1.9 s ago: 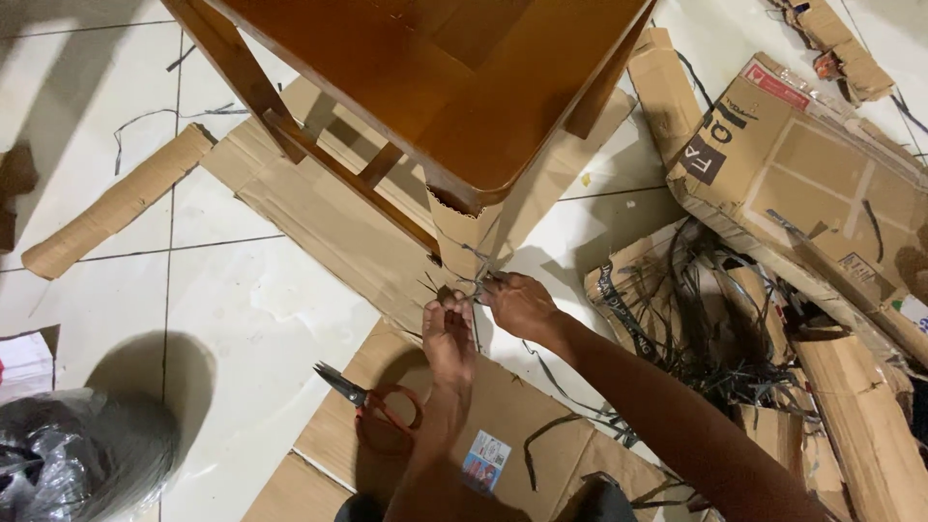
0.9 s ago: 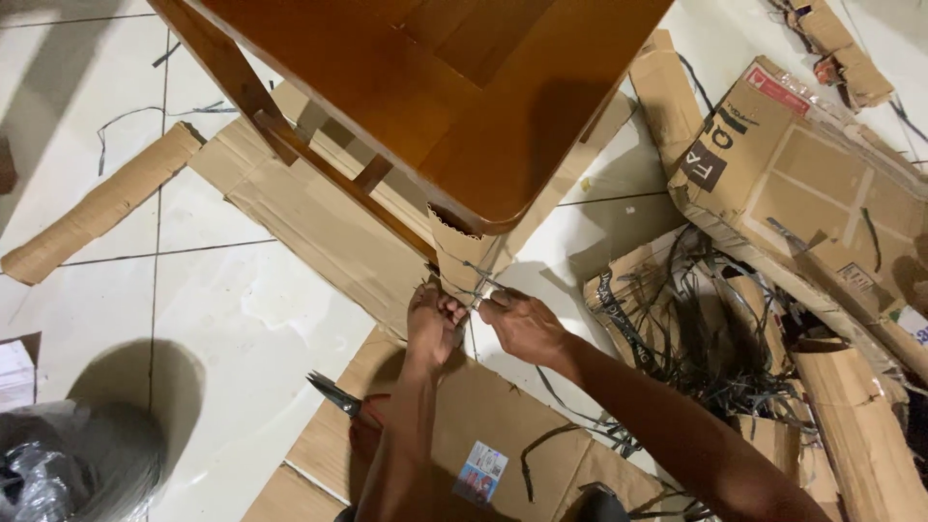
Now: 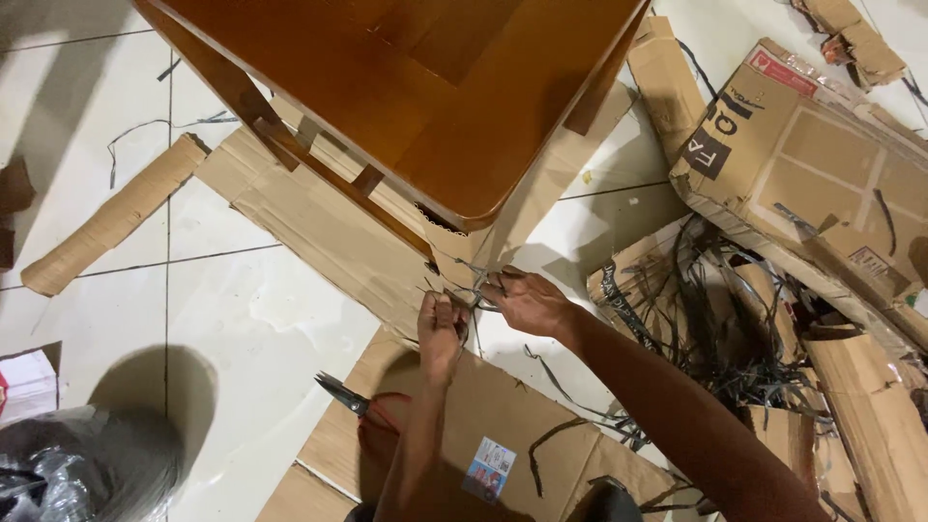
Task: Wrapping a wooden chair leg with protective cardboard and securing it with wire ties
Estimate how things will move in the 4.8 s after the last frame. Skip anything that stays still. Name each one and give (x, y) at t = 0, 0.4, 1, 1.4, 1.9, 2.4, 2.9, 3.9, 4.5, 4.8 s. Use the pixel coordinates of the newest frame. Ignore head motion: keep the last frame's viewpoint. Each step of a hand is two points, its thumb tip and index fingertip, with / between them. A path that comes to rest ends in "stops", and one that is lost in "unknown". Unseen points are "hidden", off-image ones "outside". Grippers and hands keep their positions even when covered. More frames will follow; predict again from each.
left hand: (442, 292)/(452, 306) (446, 290)/(457, 303) (449, 290)/(462, 304) (437, 299)/(447, 308) (446, 304)/(451, 316) (456, 314)/(459, 329) (462, 305)/(465, 313) (481, 304)/(478, 299) (476, 297)/(477, 297) (474, 296)/(474, 301)
right hand: (494, 297)/(487, 295) (493, 307)/(491, 310) (498, 310)/(492, 306) (507, 309)/(497, 297) (494, 310)/(478, 299) (474, 306)/(474, 308) (474, 305)/(479, 311) (489, 313)/(488, 312) (483, 312)/(476, 316) (484, 308)/(482, 307)

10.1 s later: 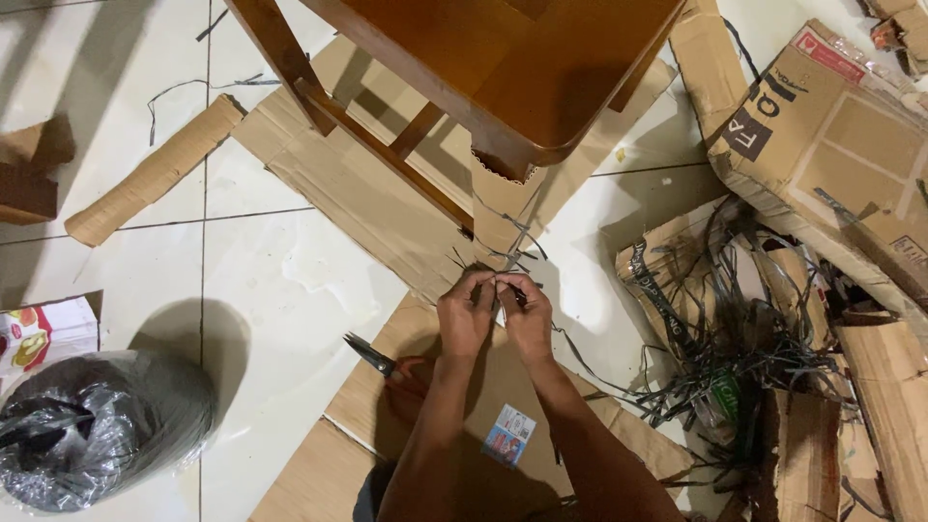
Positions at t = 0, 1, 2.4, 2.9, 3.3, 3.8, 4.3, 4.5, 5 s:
right hand: (502, 288)/(497, 280) (504, 292)/(502, 278) (498, 275)/(494, 274) (502, 277)/(499, 277) (508, 280)/(506, 277) (524, 289)/(520, 295) (510, 306)/(502, 301) (509, 308)/(501, 301) (505, 313)/(497, 305)

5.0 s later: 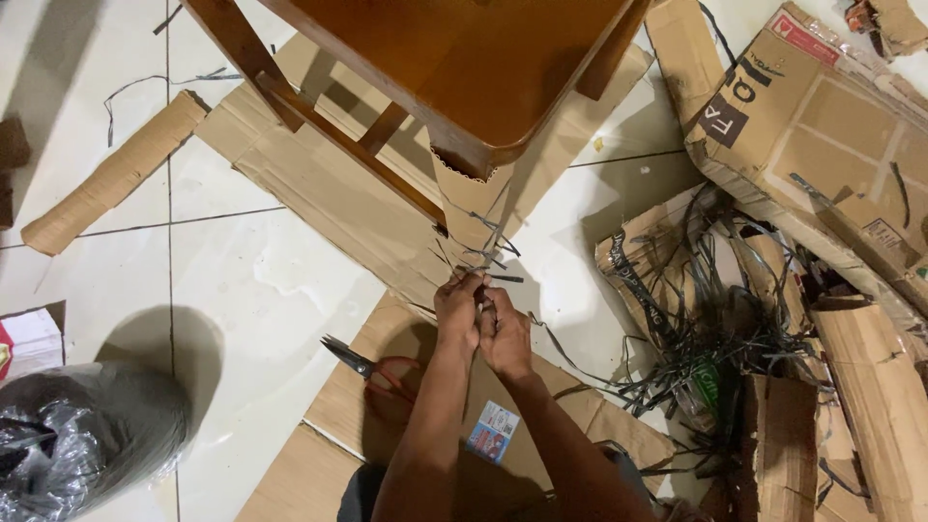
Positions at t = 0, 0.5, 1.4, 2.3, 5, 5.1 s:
wooden chair: (432, 67) (432, 67) outside outside outside (531, 188)
left hand: (479, 273)/(480, 277) (475, 270)/(478, 272) (457, 285)/(447, 256) (469, 298)/(449, 271) (451, 243)/(452, 195) (478, 271)/(490, 222)
right hand: (489, 307)/(480, 299) (492, 304)/(484, 294) (454, 239)/(481, 194) (399, 191)/(518, 142) (576, 256)/(592, 235) (555, 291)/(564, 277)

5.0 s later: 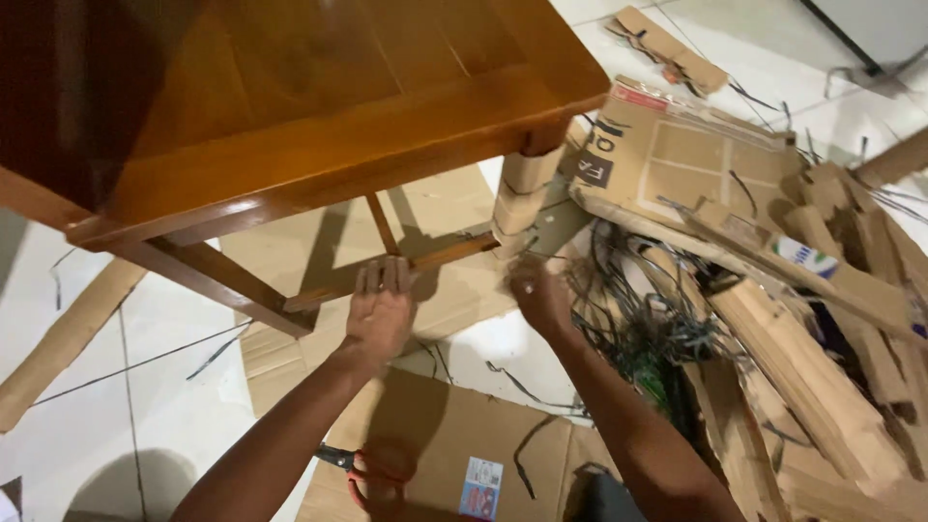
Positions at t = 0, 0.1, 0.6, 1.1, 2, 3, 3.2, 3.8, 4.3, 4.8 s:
wooden chair: (312, 123) (337, 143) stops
wide curled cardboard piece: (732, 432) (732, 432) (732, 432) (752, 444) (812, 400) (773, 398) (775, 410) (799, 430) stops
narrow rolled cardboard strip: (856, 312) (856, 312) (856, 312) (856, 312) (856, 312) (856, 312) (856, 312) (901, 360) (728, 367) (789, 367)
cardboard piece with blue-green logo: (805, 261) (805, 261) (805, 261) (805, 261) (805, 261) (805, 261) (805, 261) (805, 261) (732, 262) (715, 260)
left hand: (411, 303)/(401, 263) (440, 318)/(439, 276) (605, 352)/(589, 358) (708, 410)/(713, 410) (791, 440)/(775, 404) (718, 434)/(693, 413) (693, 432)/(680, 402) (690, 416)/(692, 401) (732, 391)/(732, 382) (700, 398)/(715, 350)
right hand: (513, 283)/(521, 265) (506, 317)/(510, 305) (694, 396)/(702, 397) (794, 486)/(795, 477) (819, 451)/(804, 439) (790, 428)/(787, 451) (806, 444)/(809, 449) outside/(919, 386) (707, 450)/(702, 429) (788, 417)/(773, 420)

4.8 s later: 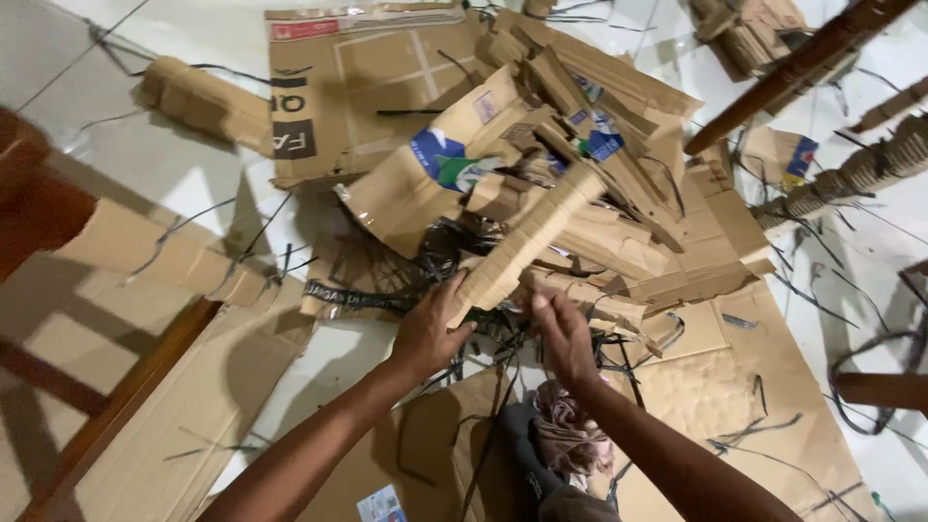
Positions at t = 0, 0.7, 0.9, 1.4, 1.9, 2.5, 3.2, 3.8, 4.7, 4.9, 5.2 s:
narrow rolled cardboard strip: (525, 244) (331, 343) (208, 403) (107, 445) (98, 413) (110, 401) (110, 399) (101, 407) (114, 396) (121, 394) (112, 401)
left hand: (471, 323)/(460, 271) (293, 437)/(272, 394) (173, 488)/(150, 450) (119, 499)/(91, 469) (85, 459)/(46, 431) (103, 440)/(46, 435) (99, 440)/(57, 449) (93, 446)/(57, 459) (95, 440)/(48, 418) (107, 433)/(76, 423) (86, 455)/(71, 430)
right hand: (532, 298)/(527, 305) (323, 393)/(324, 369) (258, 397)/(269, 373) (176, 420)/(184, 397) (162, 386)/(112, 360) (176, 368)/(132, 350) (176, 365)/(133, 345) (150, 386)/(114, 357) (170, 357)/(152, 332) (169, 364)/(173, 331) (145, 356)/(157, 340)

